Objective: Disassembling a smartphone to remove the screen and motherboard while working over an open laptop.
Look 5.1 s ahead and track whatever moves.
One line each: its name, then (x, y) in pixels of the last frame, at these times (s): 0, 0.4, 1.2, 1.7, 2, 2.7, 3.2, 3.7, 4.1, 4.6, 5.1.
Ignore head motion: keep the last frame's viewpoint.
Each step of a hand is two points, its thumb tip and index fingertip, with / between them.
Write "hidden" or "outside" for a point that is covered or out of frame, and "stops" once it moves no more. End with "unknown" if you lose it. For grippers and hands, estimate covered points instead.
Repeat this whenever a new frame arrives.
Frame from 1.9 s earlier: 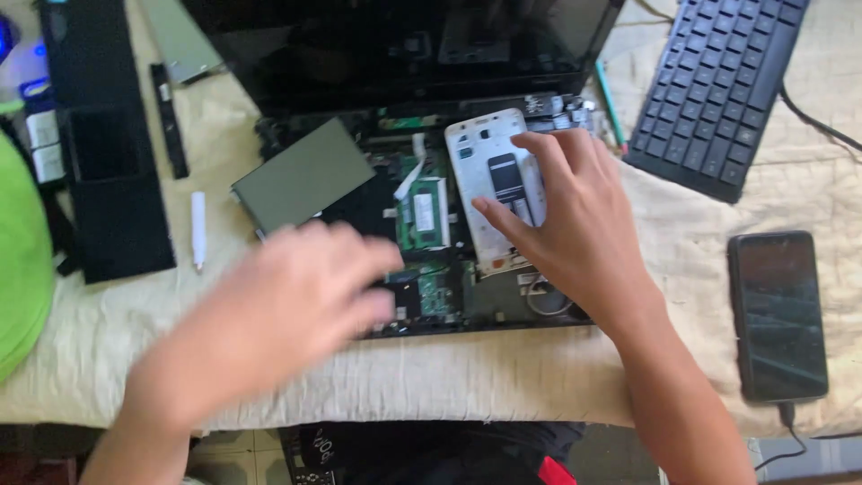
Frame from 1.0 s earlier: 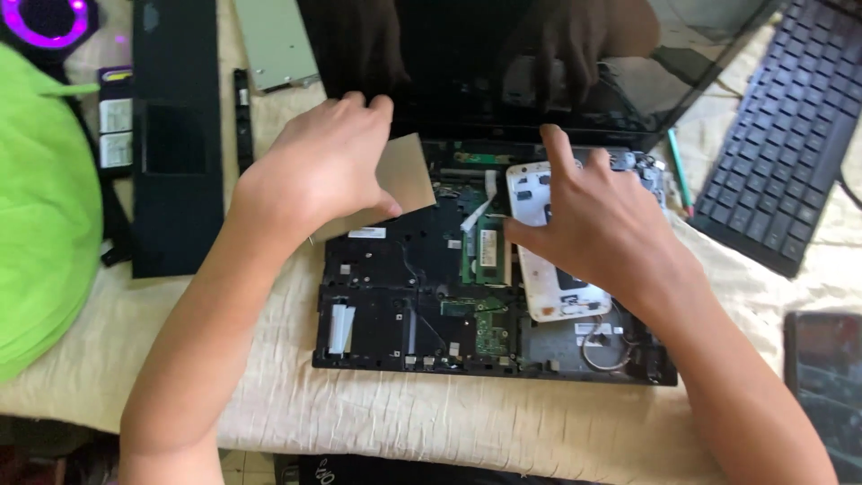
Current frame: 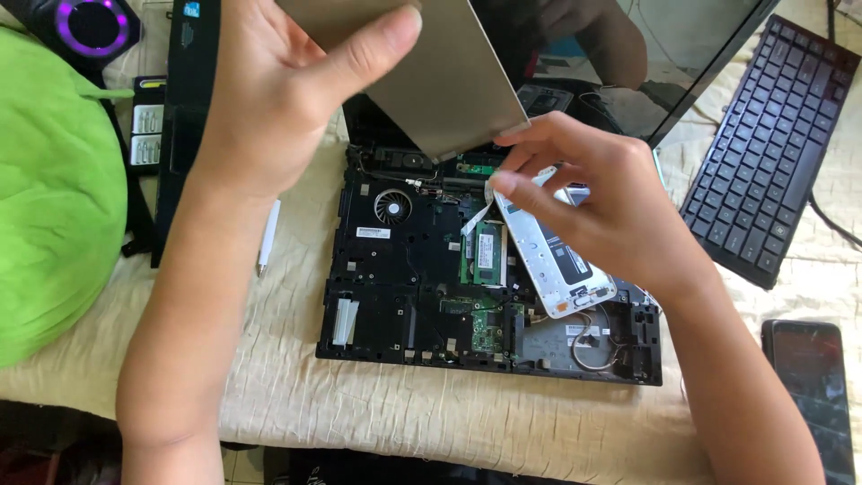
thin grey phone display panel: (420, 65) (453, 75) (612, 149) (586, 180) (590, 174) (616, 192) (581, 173) (498, 96) (460, 49) (492, 67) (623, 20)
left hand: (414, 27)/outside (405, 36)/outside (454, 92)/(461, 42) (565, 172)/(564, 173) (562, 169)/(565, 165) (586, 183)/(571, 172) (543, 129)/(541, 137) (402, 16)/(394, 7) outside outside/(410, 13) outside/(421, 7)
right hand: (496, 188)/(497, 147) (528, 165)/(536, 144) (679, 101)/(696, 89) (592, 143)/(619, 124) (599, 134)/(621, 122) (575, 173)/(610, 127) (588, 189)/(619, 120) (513, 186)/(518, 162) (564, 144)/(556, 120) (537, 153)/(565, 175) (753, 48)/(736, 82)

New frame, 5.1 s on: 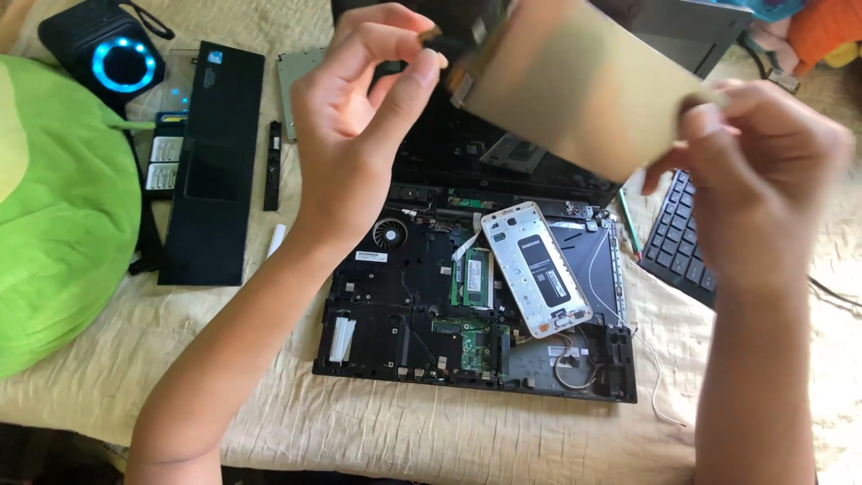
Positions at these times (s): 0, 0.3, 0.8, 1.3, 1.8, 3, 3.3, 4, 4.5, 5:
thin grey phone display panel: (582, 88) (625, 111) (602, 151) (604, 166) (593, 186) (456, 215) (451, 209) (473, 257) (476, 281) (497, 275)
left hand: (431, 66)/(430, 72) (450, 96)/(455, 94) (490, 184)/(487, 181) (513, 210)/(524, 159) (500, 194)/(524, 163) (359, 210)/(400, 194) (400, 231)/(410, 223) (417, 261)/(428, 239) (421, 259)/(433, 229) (437, 285)/(423, 305)
right hand: (686, 111)/(675, 135) (756, 113)/(760, 115) (684, 109)/(690, 120) (667, 115)/(666, 127) (652, 136)/(658, 144) (513, 256)/(514, 262) (520, 268)/(539, 214) (481, 326)/(522, 240) (505, 305)/(507, 264) (537, 276)/(529, 253)

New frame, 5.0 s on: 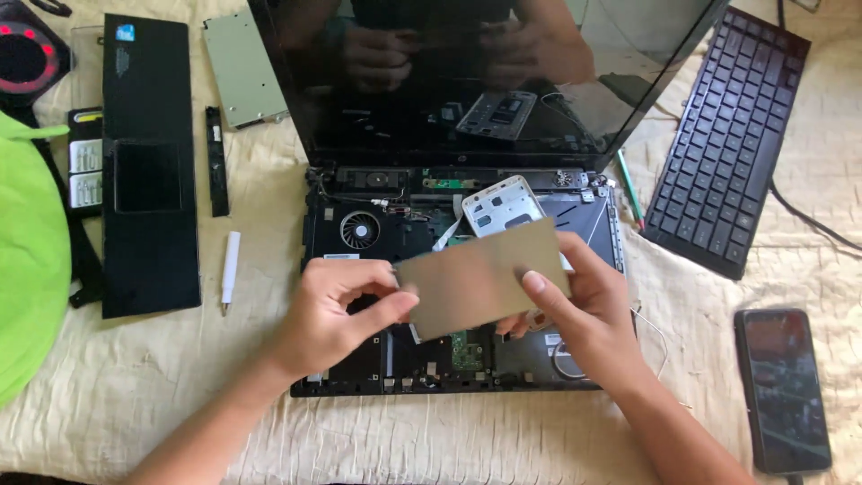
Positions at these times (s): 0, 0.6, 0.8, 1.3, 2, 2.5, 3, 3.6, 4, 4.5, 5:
thin grey phone display panel: (482, 279) (438, 270) (409, 264) (387, 237) (381, 234) (381, 237) (367, 225) (363, 225) (370, 198) (402, 184) (449, 71)
left hand: (414, 299)/(401, 320) (366, 257)/(352, 282) (331, 256)/(336, 228) (322, 239)/(317, 253) (318, 236)/(310, 254) (317, 241)/(311, 255) (303, 233)/(307, 243) (299, 233)/(303, 230) (309, 223)/(313, 200) (335, 225)/(333, 191) (310, 113)/(283, 132)
right hand: (527, 278)/(518, 248) (488, 318)/(500, 239) (642, 301)/(655, 242) (781, 345)/(791, 327) (782, 348)/(786, 319) (787, 359)/(790, 319) (787, 360)/(791, 319) (792, 382)/(791, 312) (819, 344)/(824, 271) (607, 172)/(667, 134) (713, 51)/(723, 70)

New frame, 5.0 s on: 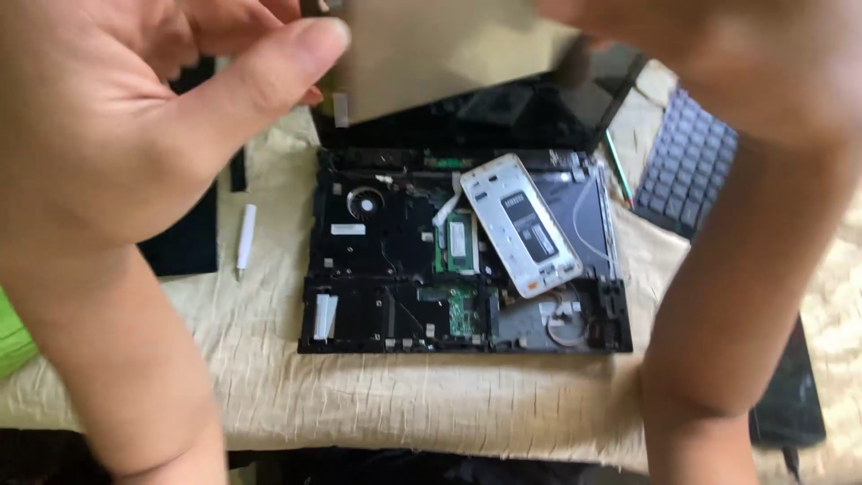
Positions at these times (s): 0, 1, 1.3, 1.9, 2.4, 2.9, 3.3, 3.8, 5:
thin grey phone display panel: (451, 43) (496, 12) (499, 1) (482, 47) (441, 99) (492, 57) (455, 67) (197, 66) (216, 72)
left hand: (334, 55)/(311, 73) (278, 57)/outside (257, 44)/outside (278, 41)/(294, 9) (346, 57)/(336, 62) (350, 58)/(343, 69) (359, 91)/(335, 57) (141, 24)/(130, 8) (452, 192)/(476, 108)
right hand: (690, 33)/(702, 52) (583, 24)/(617, 1) (599, 3)/outside (585, 66)/(645, 35) (513, 142)/(533, 128) (579, 61)/(600, 18) (533, 92)/(538, 69) (607, 108)/(624, 116) (638, 96)/(658, 61)

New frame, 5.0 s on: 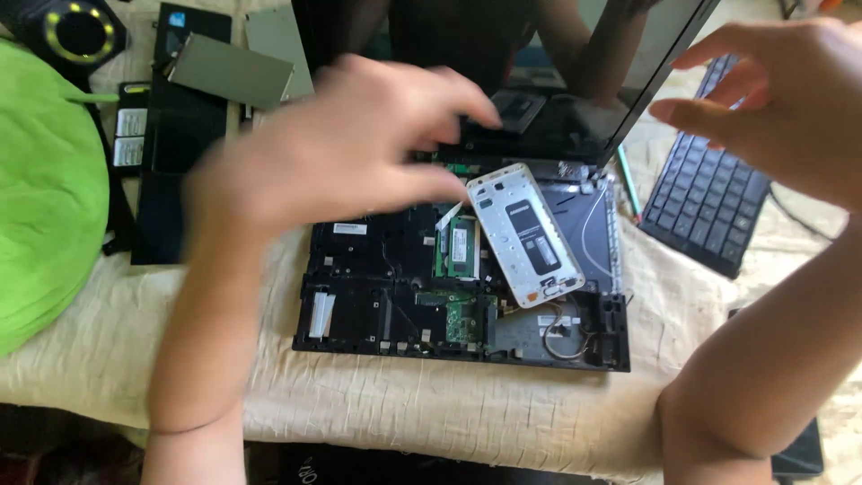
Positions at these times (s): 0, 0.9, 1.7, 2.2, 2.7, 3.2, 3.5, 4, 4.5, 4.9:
pink Samsung phone body: (524, 236) (520, 156) (434, 100) (403, 36) (374, 50) (431, 103) (427, 102) (408, 94) (382, 75) (389, 118)
rose gold phone back cover: hidden hidden (444, 95) (419, 37) (386, 49) (439, 101) (433, 101) (417, 95) (397, 71) (406, 112)
left hand: (453, 199)/(481, 115) (487, 164)/(517, 104) (428, 72)/outside (359, 34)/outside (347, 28)/outside (438, 84)/(441, 6) (424, 69)/(435, 23) (391, 71)/(432, 38) (371, 63)/(396, 29) (324, 39)/(370, 25)
right hand: (650, 110)/(672, 75) (577, 118)/(579, 87) (502, 162)/(459, 77) (462, 158)/(439, 33) (445, 157)/(415, 54) (460, 112)/(442, 66) (464, 110)/(431, 67) (452, 114)/(414, 79) (441, 118)/(403, 74) (440, 95)/(435, 50)

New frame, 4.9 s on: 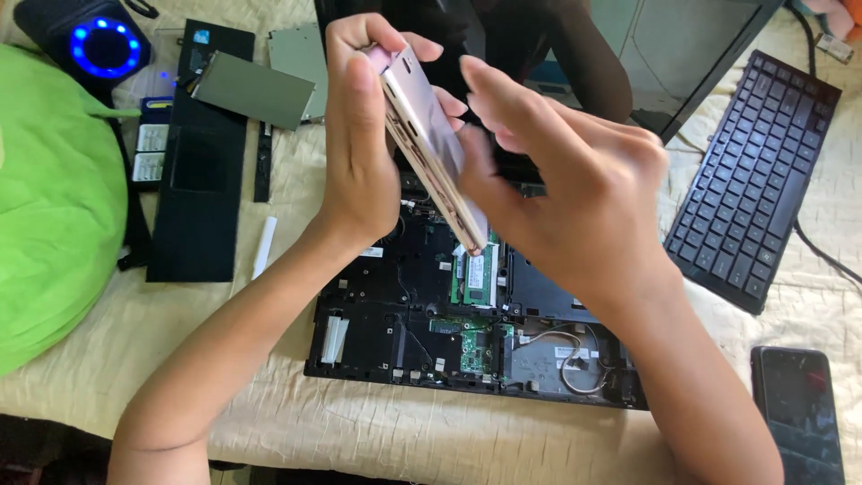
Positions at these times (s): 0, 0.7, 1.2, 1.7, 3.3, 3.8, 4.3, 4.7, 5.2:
pink Samsung phone body: (419, 148) (415, 153) (413, 147) (415, 151) hidden (195, 46) (250, 75) (337, 78) (376, 126)
rose gold phone back cover: (435, 141) (452, 148) (448, 149) (452, 137) (427, 140) (434, 213) (446, 240) stops
left hand: (358, 69)/(401, 53) (336, 69)/(407, 49) (386, 92)/(422, 64) (358, 99)/(411, 66) unknown
right hand: (470, 125)/(469, 81) (432, 152)/(443, 65) (413, 177)/(449, 71) (417, 164)/(460, 61) (451, 94)/(411, 119) (425, 175)/(417, 168) (398, 184)/(378, 152) (414, 164)/(428, 62) (437, 133)/(451, 94)

